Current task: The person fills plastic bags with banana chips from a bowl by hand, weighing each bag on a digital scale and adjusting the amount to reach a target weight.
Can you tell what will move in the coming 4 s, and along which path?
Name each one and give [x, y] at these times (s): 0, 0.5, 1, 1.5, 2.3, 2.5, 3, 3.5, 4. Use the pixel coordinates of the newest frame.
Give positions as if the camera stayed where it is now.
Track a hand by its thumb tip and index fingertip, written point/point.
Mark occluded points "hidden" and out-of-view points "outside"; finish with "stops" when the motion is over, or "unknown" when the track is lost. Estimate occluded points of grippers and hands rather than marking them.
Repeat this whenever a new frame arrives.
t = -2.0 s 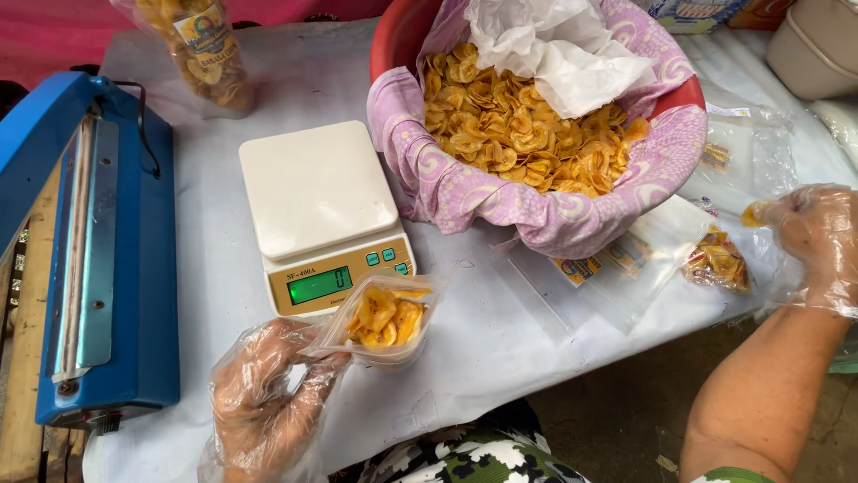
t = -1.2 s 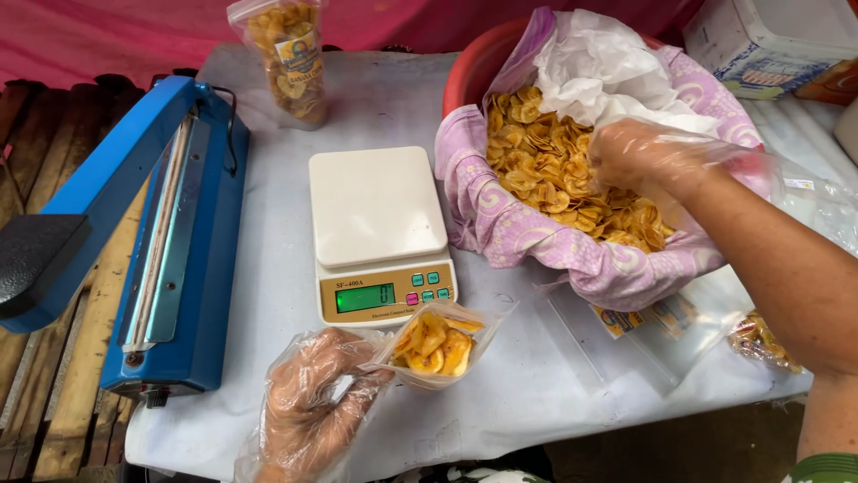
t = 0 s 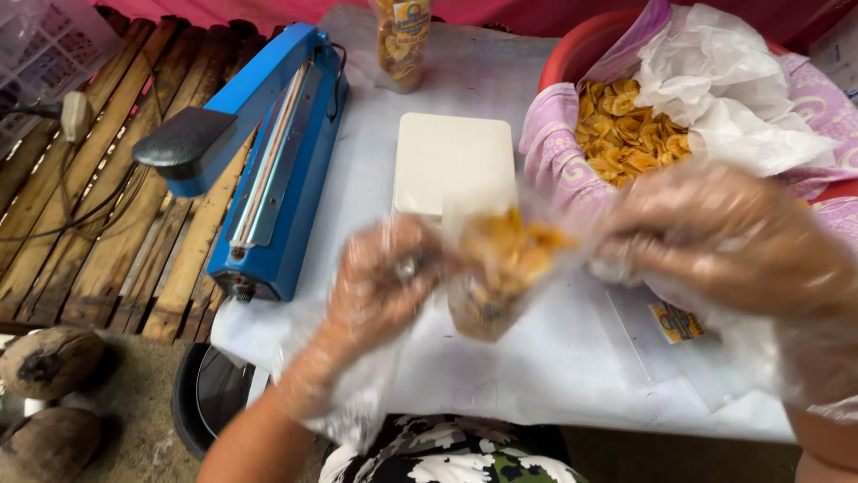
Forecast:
clear zip pouch of banana chips: [501, 268] [478, 85] [475, 98] stops
pinch of banana chips: hidden hidden hidden hidden hidden hidden [623, 76] outside hidden
left hand: [462, 259]/[452, 257] [434, 65]/[425, 69] [429, 101]/[419, 90] [426, 112]/[416, 82] [411, 114]/[406, 111] [412, 115]/[407, 111] [415, 119]/[409, 120] [409, 125]/[403, 127] [398, 122]/[389, 124]
right hand: [613, 258]/[600, 250] [571, 48]/[560, 50] [574, 81]/[561, 67] [625, 79]/[611, 49] [630, 106]/[626, 98] [634, 110]/[631, 94] [633, 73]/[631, 78] outside [625, 5]/[626, 3]

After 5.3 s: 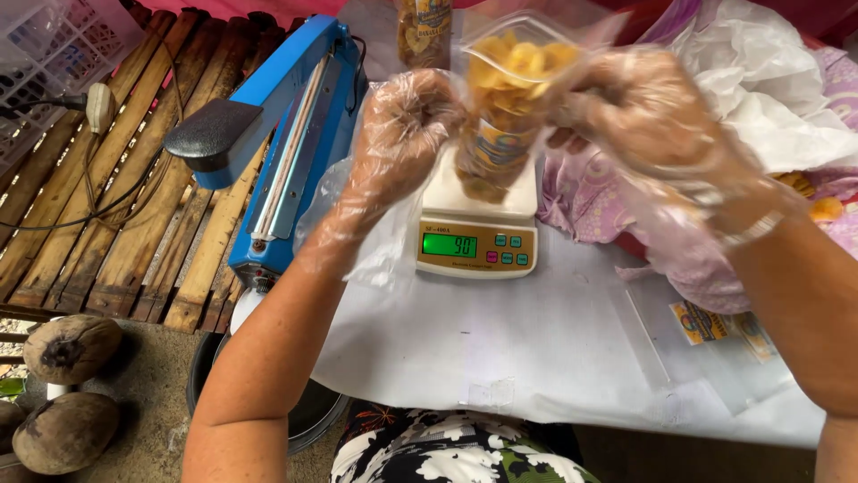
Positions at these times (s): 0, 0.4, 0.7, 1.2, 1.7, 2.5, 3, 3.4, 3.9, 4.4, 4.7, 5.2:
clear zip pouch of banana chips: [509, 114] [548, 321] [577, 327] [579, 336] [542, 323] [529, 312] [522, 325] [518, 315] [522, 321] [521, 337] [513, 332] [507, 326]
left hand: [461, 111]/[453, 116] [496, 304]/[485, 297] [494, 319]/[493, 309] [500, 332]/[490, 325] [499, 310]/[494, 307] [481, 316]/[487, 317] [478, 326]/[477, 324] [474, 325]/[454, 314] [482, 327]/[451, 315] [486, 333]/[455, 323] [478, 331]/[445, 317] [476, 332]/[439, 317]
right hand: [557, 110]/[546, 110] [613, 324]/[598, 294] [633, 342]/[620, 320] [636, 345]/[629, 327] [608, 328]/[606, 313] [562, 333]/[552, 320] [555, 335]/[546, 309] [576, 327]/[579, 303] [595, 327]/[596, 320] [576, 394]/[541, 298] [575, 371]/[526, 301] [583, 347]/[556, 309]

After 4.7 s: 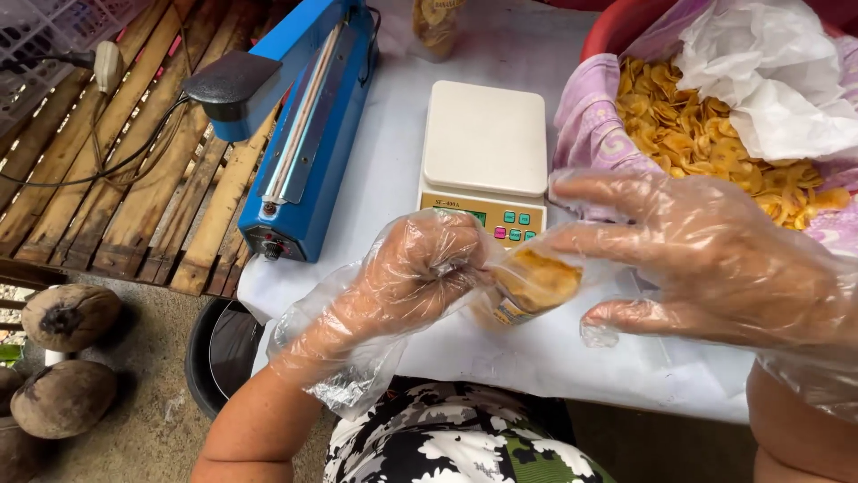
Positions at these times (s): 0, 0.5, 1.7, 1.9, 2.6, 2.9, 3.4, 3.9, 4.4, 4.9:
left hand: [495, 285]/[463, 270] [493, 285]/[457, 269] [550, 283]/[547, 255] [549, 293]/[546, 233] [543, 289]/[544, 253] [544, 293]/[546, 256] [543, 289]/[540, 272] [541, 274]/[536, 268] [542, 287]/[536, 271] [520, 269]/[512, 265]
right hand: [589, 326]/[544, 256] [597, 305]/[572, 267] [558, 267]/[571, 265] [573, 275]/[588, 258] [648, 279]/[684, 248] [578, 302]/[591, 262] [572, 294]/[581, 279] [587, 295]/[594, 275] [600, 300]/[599, 291] [606, 294]/[605, 283]

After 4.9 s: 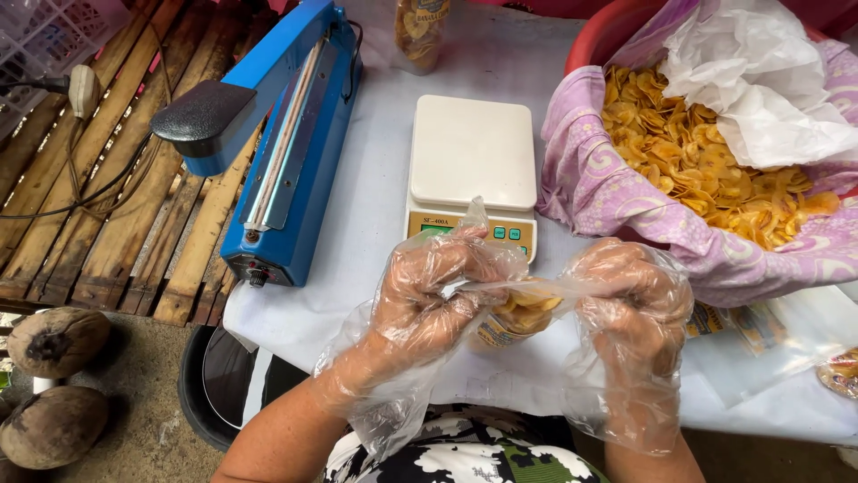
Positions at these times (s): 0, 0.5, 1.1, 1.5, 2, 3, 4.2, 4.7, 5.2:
clear zip pouch of banana chips: [520, 311] [530, 312] [530, 312] [534, 309] [541, 309] [517, 294] hidden outside outside
left hand: [508, 289]/[499, 284] [547, 304]/[534, 293] [542, 304]/[534, 285] [533, 296]/[530, 288] [547, 298]/[537, 285] [486, 276]/[475, 269] [467, 363]/[481, 319] [409, 359]/[422, 329] [404, 349]/[416, 330]
right hand: [596, 309]/[594, 298] [566, 315]/[566, 296] [570, 313]/[577, 294] [565, 313]/[566, 295] [561, 312]/[564, 290] [604, 288]/[600, 287] unknown

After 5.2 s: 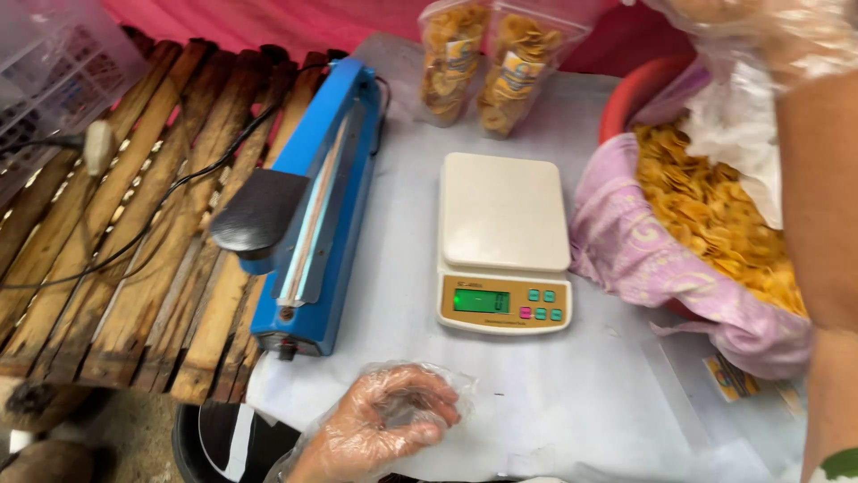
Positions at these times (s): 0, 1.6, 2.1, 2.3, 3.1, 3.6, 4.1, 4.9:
empty clear zip pouch: hidden hidden [730, 156] [718, 153] [724, 177] stops
left hand: [439, 439]/[448, 411] [645, 224]/[645, 218] [723, 124]/[708, 126] [708, 132]/[695, 129] [731, 153]/[712, 149] [736, 134]/[720, 142] [731, 132]/[723, 145] [724, 155]/[712, 159]
right hand: [656, 20]/[669, 16] outside [741, 146]/[733, 144] [738, 136]/[730, 132] [737, 152]/[730, 136] [743, 146]/[735, 125] [748, 149]/[740, 126] [743, 155]/[732, 140]

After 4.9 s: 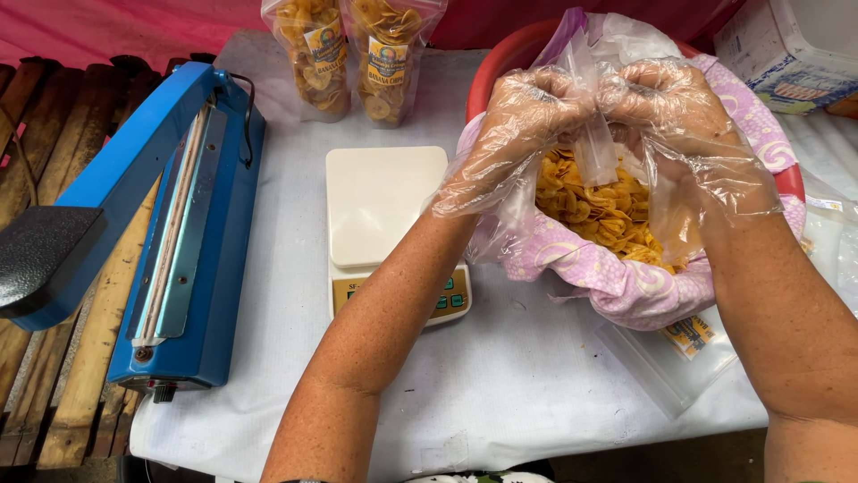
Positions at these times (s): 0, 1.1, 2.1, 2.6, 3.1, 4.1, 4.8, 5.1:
empty clear zip pouch: [594, 127] [594, 131] [598, 137] [601, 132] [602, 130] [591, 151] [565, 103] [615, 111]
left hand: [589, 105]/[582, 110] [591, 91]/[591, 103] [602, 120]/[593, 97] [598, 117]/[585, 97] [596, 114]/[584, 92] [586, 113]/[583, 112] [575, 81]/[576, 89] [606, 119]/[601, 129]
right hand: [606, 103]/[598, 89] [613, 102]/[607, 93] [622, 93]/[617, 88] [621, 96]/[617, 94] [621, 98]/[614, 93] [611, 90]/[611, 86] [613, 58]/[619, 54] [643, 49]/[632, 48]

